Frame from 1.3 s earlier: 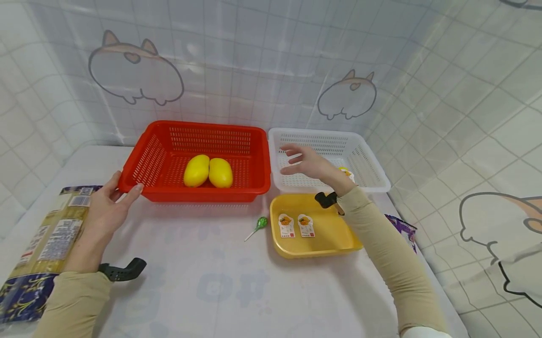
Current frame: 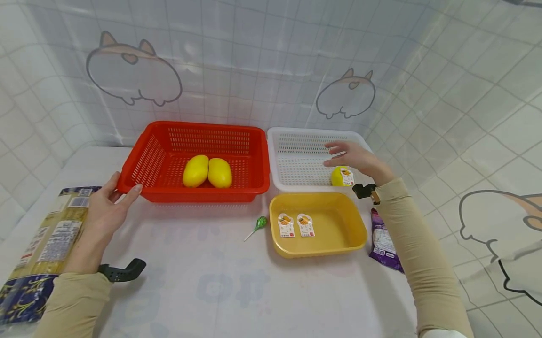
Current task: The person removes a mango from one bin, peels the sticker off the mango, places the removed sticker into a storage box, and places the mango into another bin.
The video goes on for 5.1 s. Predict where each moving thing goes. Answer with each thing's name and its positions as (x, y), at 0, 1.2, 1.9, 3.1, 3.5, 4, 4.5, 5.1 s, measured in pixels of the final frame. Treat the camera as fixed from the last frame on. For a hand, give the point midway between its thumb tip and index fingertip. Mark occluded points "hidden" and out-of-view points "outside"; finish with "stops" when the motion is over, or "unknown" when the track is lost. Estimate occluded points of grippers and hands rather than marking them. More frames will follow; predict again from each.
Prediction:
right hand: (318, 155) (333, 156) (337, 164) (330, 175) stops

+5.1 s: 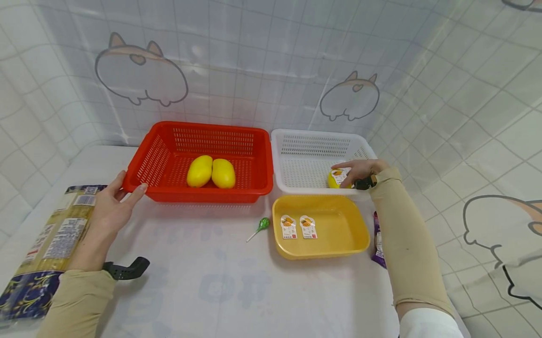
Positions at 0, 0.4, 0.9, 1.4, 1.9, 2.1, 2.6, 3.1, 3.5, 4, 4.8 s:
yellow mango: (339, 178) (337, 174) (337, 171) (337, 168) (337, 167) (338, 167) (337, 169) (332, 176) (324, 182) (311, 192) (293, 201)
white mango label sticker: (340, 175) (338, 169) (339, 166) (339, 162) (341, 162) (342, 162) (342, 164) (337, 171) (328, 178) (316, 188) (299, 198)
right hand: (330, 179) (328, 170) (330, 165) (329, 161) (330, 160) (330, 160) (331, 163) (324, 171) (316, 178) (302, 187) (286, 197)

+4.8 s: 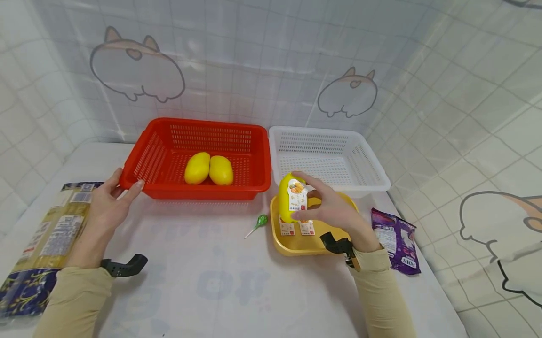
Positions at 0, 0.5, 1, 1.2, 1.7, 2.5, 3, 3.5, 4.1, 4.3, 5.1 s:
yellow mango: (291, 198) (273, 209) (251, 225) (242, 234) (233, 250) stops
white mango label sticker: (297, 195) (278, 206) (255, 224) (246, 233) (234, 249) (229, 247) (229, 246) (233, 245) stops
left hand: (118, 173) (117, 173) (117, 173) (117, 173) (118, 173) (163, 174) (206, 230) (219, 247) (224, 247) stops
right hand: (284, 194) (264, 207) (240, 224) (230, 234) (218, 251) (222, 245) (222, 244) (223, 244) (225, 241) (227, 237) (229, 237)

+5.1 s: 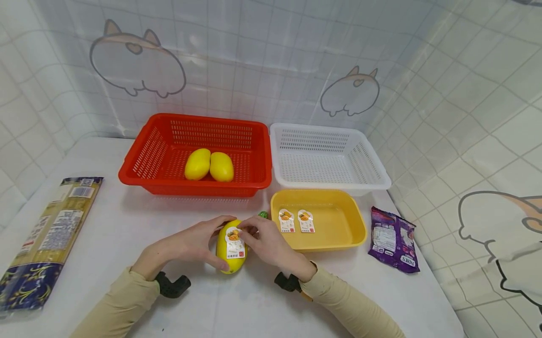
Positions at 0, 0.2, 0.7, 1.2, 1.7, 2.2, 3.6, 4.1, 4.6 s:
white mango label sticker: (235, 243) (235, 243) (236, 243) (235, 244) (234, 243) (237, 241) (247, 230) (252, 225) (255, 220)
right hand: (229, 234) (229, 235) (229, 234) (229, 234) (228, 233) (230, 230) (242, 222) (246, 217) (249, 216)

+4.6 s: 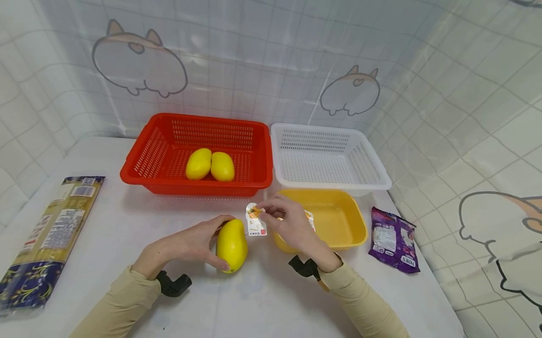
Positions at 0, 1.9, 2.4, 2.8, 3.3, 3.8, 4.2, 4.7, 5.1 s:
white mango label sticker: (256, 220) (287, 210) (296, 208) (300, 207) (307, 205) (313, 207) (322, 212) (325, 219) (325, 220)
right hand: (250, 215) (281, 209) (292, 208) (295, 207) (302, 206) (308, 207) (315, 213) (319, 220) (320, 222)

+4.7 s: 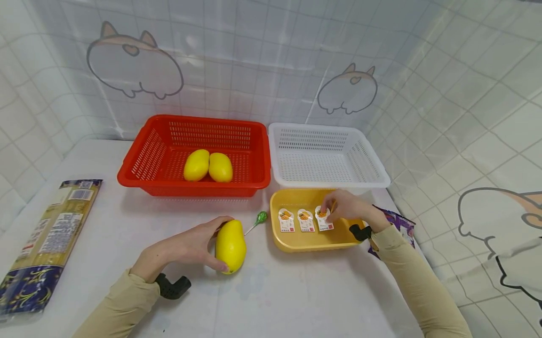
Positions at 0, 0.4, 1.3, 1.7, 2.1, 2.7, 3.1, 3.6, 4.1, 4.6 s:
right hand: (318, 219) (319, 222) (317, 223) (319, 222) (320, 223) (321, 221) (322, 220) (320, 218) (307, 219) (295, 221)

